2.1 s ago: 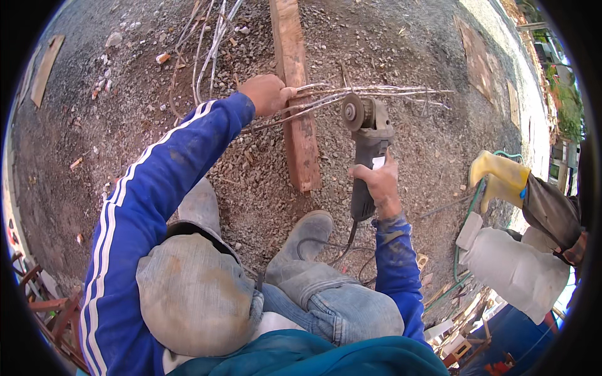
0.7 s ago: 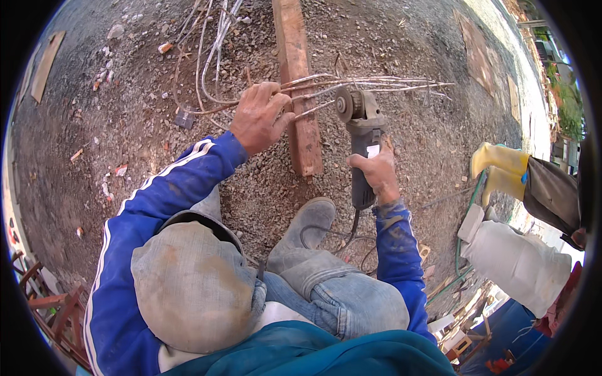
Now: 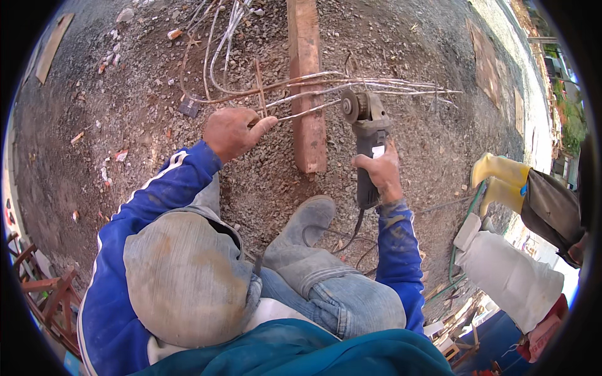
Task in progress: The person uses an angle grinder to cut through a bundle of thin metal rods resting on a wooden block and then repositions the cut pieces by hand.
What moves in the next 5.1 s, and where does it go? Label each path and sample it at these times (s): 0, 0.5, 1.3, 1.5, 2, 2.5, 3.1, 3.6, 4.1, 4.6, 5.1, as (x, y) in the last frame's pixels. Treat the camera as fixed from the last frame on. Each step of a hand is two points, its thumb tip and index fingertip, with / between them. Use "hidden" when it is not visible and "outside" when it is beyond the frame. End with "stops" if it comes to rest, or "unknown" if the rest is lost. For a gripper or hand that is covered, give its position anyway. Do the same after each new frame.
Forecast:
bundle of bent metal rods: (263, 99) (264, 100) (267, 100) (266, 100) (268, 100) (268, 101) (269, 100) (270, 98) (253, 103) (251, 98) (257, 96)
left hand: (273, 124)/(254, 124) (285, 123)/(265, 128) (286, 124)/(267, 128) (286, 123)/(266, 129) (287, 124)/(269, 127) (287, 123)/(268, 127) (287, 124)/(270, 125) (287, 125)/(270, 125) (263, 149)/(250, 133) (259, 125)/(250, 110) (274, 112)/(259, 117)
right hand: (357, 157)/(367, 146) (357, 156)/(369, 144) (363, 149)/(372, 142) (360, 150)/(369, 141) (364, 151)/(375, 142) (359, 154)/(377, 141) (359, 155)/(378, 141) (357, 164)/(372, 152) (362, 165)/(372, 157) (353, 148)/(363, 139) (354, 148)/(363, 139)

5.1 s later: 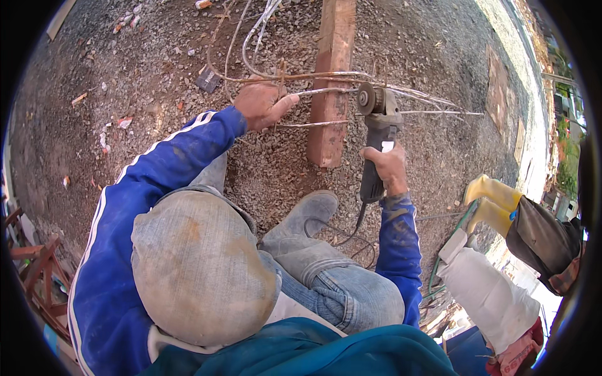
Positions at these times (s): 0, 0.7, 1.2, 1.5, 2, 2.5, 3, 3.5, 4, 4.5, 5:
angle grinder: (379, 139) (382, 134) (381, 137) (379, 137) (381, 135) (381, 134) (380, 134) (380, 136) (380, 137) (380, 165) (411, 188)
bundle of bent metal rods: (280, 83) (281, 81) (281, 81) (280, 81) (283, 82) (284, 83) (283, 83) (285, 82) (286, 82) (271, 85) (319, 71)
left hand: (296, 102)/(278, 103) (303, 96)/(271, 107) (305, 96)/(273, 105) (304, 96)/(273, 102) (306, 95)/(272, 106) (307, 96)/(274, 107) (307, 95)/(274, 107) (308, 96)/(275, 106) (305, 96)/(279, 104) (274, 106)/(255, 104) (365, 88)/(362, 77)
right hand: (366, 149)/(374, 142) (368, 145)/(377, 139) (366, 147)/(375, 141) (365, 148)/(374, 141) (366, 146)/(375, 143) (367, 145)/(376, 141) (367, 146)/(377, 141) (365, 147)/(375, 143) (365, 148)/(375, 145) (363, 175)/(373, 167) (397, 191)/(401, 189)

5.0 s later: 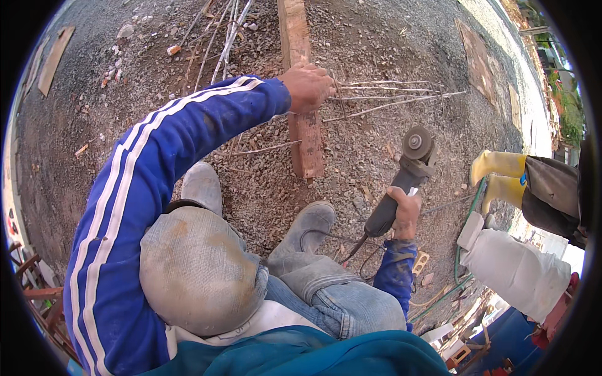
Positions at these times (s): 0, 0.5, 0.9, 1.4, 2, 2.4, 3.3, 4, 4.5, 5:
angle grinder: (404, 181) (414, 189) (387, 152) (395, 166) (359, 145) (359, 143) stops
bundle of bent metal rods: (287, 89) (301, 93) (273, 95) (281, 106) stops
left hand: (332, 94)/(329, 84) (362, 71)/(351, 68) (285, 97)/(271, 96) (290, 103)/(274, 101) (293, 103)/(277, 102) (294, 103)/(280, 102) stops
right hand: (390, 188)/(394, 185) (397, 192)/(401, 190) (373, 164)/(379, 157) (378, 179)/(385, 170) (345, 158)/(354, 147) (345, 158)/(356, 149) (349, 152)/(357, 147) stops

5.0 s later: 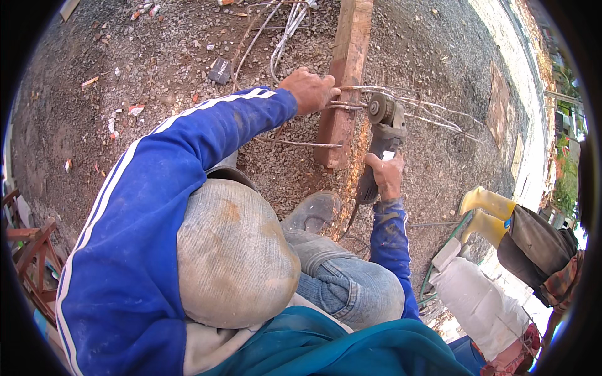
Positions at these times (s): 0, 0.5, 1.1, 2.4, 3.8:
angle grinder: (384, 145) (385, 145) (395, 148) (391, 129) (389, 130)
right hand: (368, 155)/(381, 151) (367, 156)/(381, 150) (379, 157)/(387, 153) (377, 139)/(385, 134) (375, 139)/(382, 136)

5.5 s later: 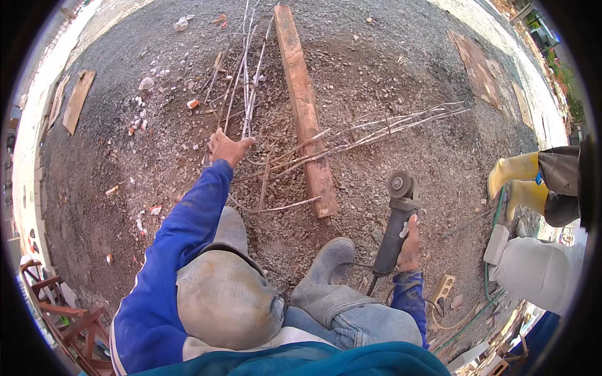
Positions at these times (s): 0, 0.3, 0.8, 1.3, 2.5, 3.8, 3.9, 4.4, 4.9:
angle grinder: (398, 221) (400, 228) (407, 241) (409, 246) (407, 253) (409, 246) (409, 247) (418, 240) (420, 233)
bundle of bent metal rods: (245, 150) (245, 150) (219, 139) (212, 159) (190, 159) (259, 66) (276, 46) (317, 115) (302, 122)
left hand: (252, 140)/(217, 130) (247, 141)/(215, 122) (221, 134)/(214, 137) (219, 145)/(217, 150) (191, 90)/(190, 97) (210, 48)/(220, 50) (233, 27)/(245, 28) (297, 122)/(302, 84) (262, 124)/(260, 80)
right hand: (416, 216)/(399, 216) (410, 225)/(400, 226) (407, 241)/(405, 240) (410, 247)/(404, 247) (408, 254)/(400, 254) (408, 247)/(402, 247) (409, 246)/(403, 245) (416, 241)/(411, 241) (420, 233)/(416, 235)

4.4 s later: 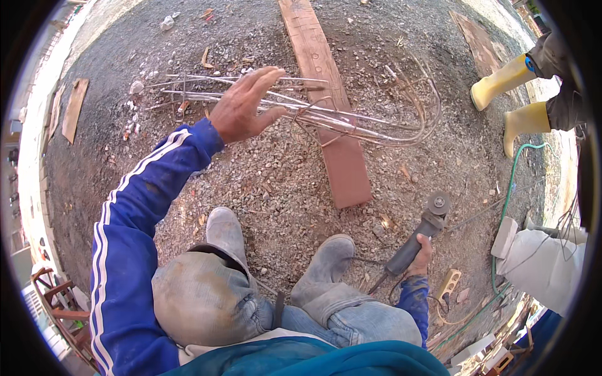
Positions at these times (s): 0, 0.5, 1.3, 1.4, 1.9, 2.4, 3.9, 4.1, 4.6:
angle grinder: (420, 235) (423, 227) (428, 224) (427, 226) (426, 232) (430, 232) (418, 233) stops
bundle of bent metal rods: (301, 109) (291, 116) (291, 130) (290, 132) (283, 146) (285, 146) (309, 80) (304, 79) (288, 98)
reddish wooden beam: (327, 99) (327, 99) (327, 99) (327, 99) (327, 99) (327, 99) (308, 93) (313, 91) (304, 80)
left hand: (281, 118)/(283, 77) (250, 120)/(245, 74) (271, 154)/(251, 122) (271, 159)/(252, 125) (264, 183)/(251, 136) (250, 175)/(238, 132) (267, 109)/(271, 83) (266, 112)/(267, 86) (272, 138)/(265, 105)
right hand: (419, 235)/(414, 234) (424, 226)/(420, 227) (426, 223)/(431, 230) (427, 224)/(433, 231) (431, 232)/(432, 238) (416, 234)/(433, 243) (304, 190)/(344, 169) (317, 186)/(350, 164) (340, 176)/(358, 152)

